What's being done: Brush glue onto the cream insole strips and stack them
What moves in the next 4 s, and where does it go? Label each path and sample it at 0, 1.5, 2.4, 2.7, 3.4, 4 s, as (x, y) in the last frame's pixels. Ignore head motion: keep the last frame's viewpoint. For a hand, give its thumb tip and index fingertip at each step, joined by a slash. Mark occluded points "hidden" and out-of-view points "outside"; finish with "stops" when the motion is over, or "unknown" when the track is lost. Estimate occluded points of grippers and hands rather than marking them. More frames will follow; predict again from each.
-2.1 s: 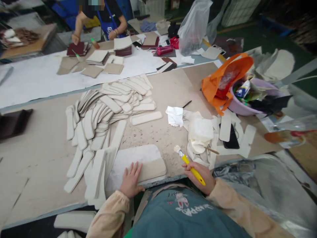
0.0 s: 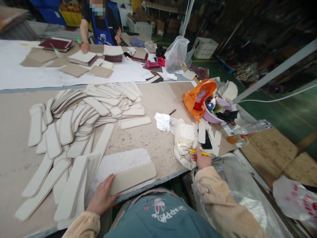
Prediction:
yellow-handled glue brush: (199, 152) (136, 181) (135, 180) (152, 174) (130, 182) (124, 189)
right hand: (195, 147)/(193, 150) (134, 184)/(134, 183) (133, 182)/(132, 182) (149, 175)/(149, 176) (127, 185)/(127, 184) (121, 192)/(120, 192)

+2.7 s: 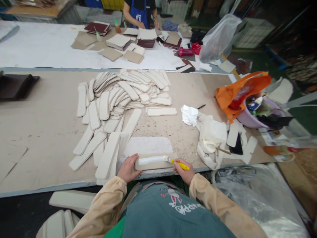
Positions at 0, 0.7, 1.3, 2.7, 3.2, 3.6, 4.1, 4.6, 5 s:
yellow-handled glue brush: (177, 163) (157, 164) (150, 168) (187, 166) (196, 165) (185, 159) (182, 159) (184, 153) (187, 151)
cream insole top strip: hidden hidden hidden (109, 156) (109, 156) (108, 155) (108, 154) (105, 147) (158, 166)
left hand: (140, 170)/(139, 157) (140, 172)/(139, 157) (140, 172)/(139, 157) (140, 170)/(139, 157) (139, 173)/(135, 154) (109, 159)/(106, 156) (108, 160)/(103, 156) (96, 155)/(95, 154) (144, 164)/(145, 166)
right hand: (175, 163)/(173, 163) (155, 165)/(153, 165) (148, 171)/(146, 170) (185, 166)/(183, 167) (191, 165)/(190, 163) (181, 161)/(181, 156) (178, 161)/(178, 157) (182, 159)/(180, 155) (181, 161)/(186, 157)

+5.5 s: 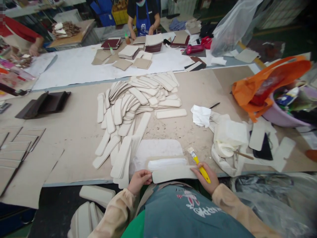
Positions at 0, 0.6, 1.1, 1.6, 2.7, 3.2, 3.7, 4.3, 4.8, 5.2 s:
yellow-handled glue brush: (199, 165) (187, 161) (188, 159) (188, 158) (176, 164) (194, 157) (193, 155) (189, 150) (213, 126) (236, 115)
beige insole base strip: (167, 162) (167, 162) (167, 162) (167, 162) (167, 162) (167, 162) (167, 162) (169, 160) (186, 154) (206, 151)
cream insole top strip: (174, 173) (166, 171) (164, 168) (166, 164) (165, 164) (167, 163) (167, 163) (169, 159) (188, 154) (209, 151)
left hand: (153, 175)/(152, 176) (144, 175)/(143, 169) (146, 171)/(145, 173) (148, 165)/(147, 169) (149, 165)/(147, 169) (150, 165)/(147, 169) (150, 165)/(147, 169) (164, 161)/(165, 153) (181, 150)/(179, 151) (194, 161)/(199, 162)
right hand: (194, 170)/(198, 170) (181, 167)/(187, 166) (182, 164)/(188, 163) (183, 162)/(187, 161) (177, 170)/(174, 170) (188, 162)/(190, 160) (188, 161)/(190, 160) (182, 158)/(189, 155) (202, 133)/(211, 129) (225, 120)/(232, 117)

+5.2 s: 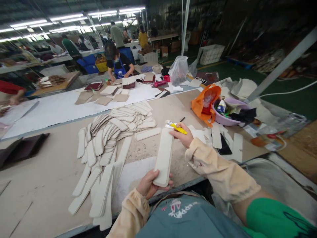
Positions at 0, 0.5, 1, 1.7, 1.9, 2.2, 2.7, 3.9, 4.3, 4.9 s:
yellow-handled glue brush: (177, 128) (188, 127) (182, 127) (164, 129) (162, 126) (161, 126) (162, 136) (143, 190) (134, 191) (154, 182)
beige insole base strip: (164, 158) (179, 159) (175, 158) (148, 141) (146, 135) (147, 130) (145, 132) hidden hidden hidden
cream insole top strip: (163, 157) (180, 159) (175, 157) (147, 140) (146, 134) (146, 129) (144, 131) hidden hidden hidden
left hand: (159, 170)/(167, 170) (175, 174)/(177, 173) (171, 172)/(172, 171) (141, 147)/(140, 147) (139, 140)/(137, 139) (139, 134)/(136, 132) (126, 163)/(124, 159) (135, 202)/(131, 183) (135, 201)/(132, 183) (134, 198)/(132, 183)
right hand: (171, 132)/(177, 129) (183, 131)/(188, 128) (177, 131)/(181, 128) (161, 132)/(164, 130) (159, 129)/(162, 128) (158, 128)/(161, 127) (159, 139)/(161, 138) (142, 193)/(143, 195) (133, 194)/(134, 196) (152, 184)/(153, 186)

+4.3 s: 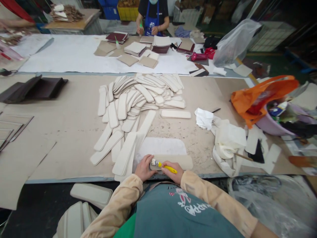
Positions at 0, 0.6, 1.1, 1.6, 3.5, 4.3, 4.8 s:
yellow-handled glue brush: (164, 166) (183, 164) (198, 167) (166, 168) (209, 167) (193, 162) (203, 154)
cream insole top strip: (125, 153) (125, 153) (125, 153) (125, 153) (125, 153) (126, 151) (145, 153)
left hand: (155, 172)/(154, 156) (155, 169)/(154, 156) (155, 170)/(154, 156) (155, 170)/(154, 156) (156, 174)/(150, 153) (127, 156)/(121, 150) (140, 158)/(138, 160)
right hand: (164, 169)/(162, 170) (182, 165)/(180, 166) (195, 167)/(193, 169) (165, 171)/(163, 171) (205, 168)/(204, 165) (191, 164)/(189, 162) (199, 159)/(198, 155)

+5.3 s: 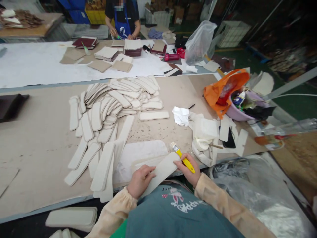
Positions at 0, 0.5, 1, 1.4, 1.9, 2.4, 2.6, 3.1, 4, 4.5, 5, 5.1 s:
yellow-handled glue brush: (183, 157) (173, 157) (175, 158) (176, 157) (181, 164) (173, 155) (173, 155) (172, 154) (176, 152) (174, 151) (173, 138) (177, 134)
beige insole base strip: (149, 163) (149, 163) (149, 163) (149, 163) (149, 163) (149, 163) (149, 163) (149, 163) (149, 163) (152, 163) (158, 157) (158, 159)
cream insole top strip: (159, 173) (107, 170) (92, 160) (150, 173) (159, 182) (152, 166) (152, 166) (152, 166) (152, 164) (152, 164) (156, 156) (156, 158)
left hand: (153, 174)/(155, 170) (102, 169)/(101, 170) (86, 165)/(86, 163) (137, 173)/(140, 174) (139, 186)/(137, 183) (133, 167)/(130, 169) (134, 166)/(131, 167) (135, 167)/(132, 167) (136, 166)/(133, 165) (137, 165)/(135, 160) (157, 156)/(156, 156) (158, 152)/(158, 150)
right hand: (176, 162)/(181, 161) (169, 163)/(173, 161) (171, 162)/(175, 162) (171, 165)/(176, 161) (177, 170)/(181, 169) (169, 160)/(172, 160) (169, 159)/(171, 159) (169, 159)/(170, 158) (171, 158)/(172, 154) (170, 158)/(171, 154) (165, 150)/(172, 142) (167, 146)/(174, 137)

